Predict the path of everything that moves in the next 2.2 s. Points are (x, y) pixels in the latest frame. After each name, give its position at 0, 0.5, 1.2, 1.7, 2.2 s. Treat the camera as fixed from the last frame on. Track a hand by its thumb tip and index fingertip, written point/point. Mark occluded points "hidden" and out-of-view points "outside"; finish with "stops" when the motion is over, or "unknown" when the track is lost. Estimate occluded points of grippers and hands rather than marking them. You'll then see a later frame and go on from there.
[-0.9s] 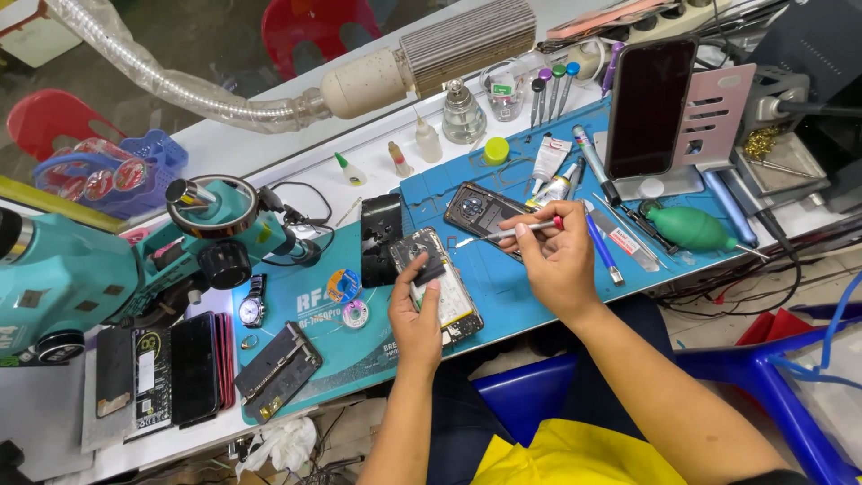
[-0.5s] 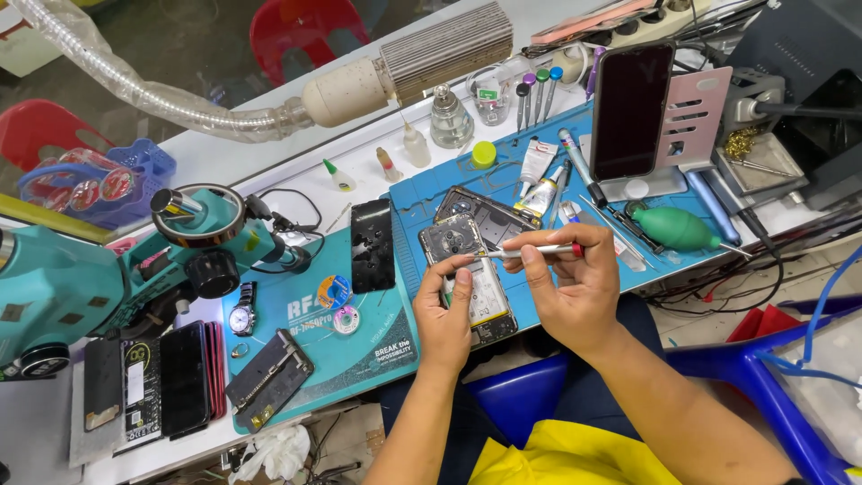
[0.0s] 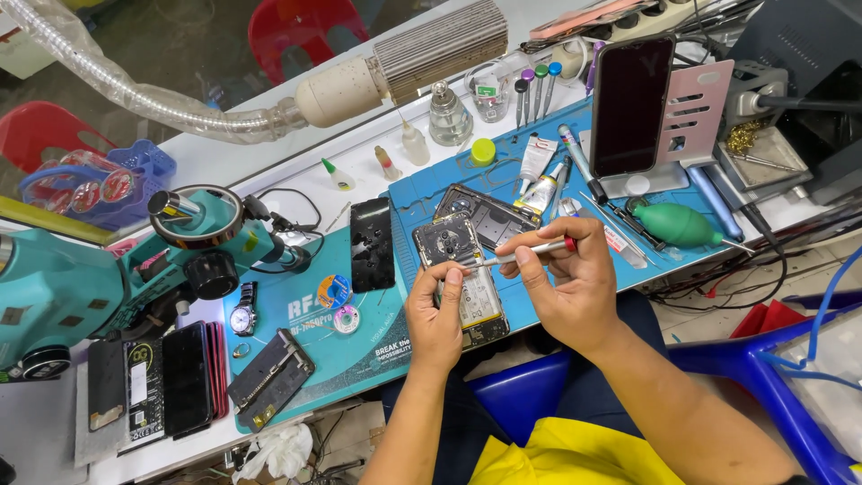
opened smartphone with exposed internals: (463, 282) (463, 282) (480, 289) stops
left hand: (453, 271)/(467, 275) (473, 284)/(467, 248) (484, 296)/(438, 239) (486, 287)/(443, 232) (461, 277)/(470, 278)
right hand: (521, 252)/(541, 237) (514, 250)/(532, 221) (501, 245)/(514, 239) (519, 244)/(537, 217) (526, 249)/(550, 210)

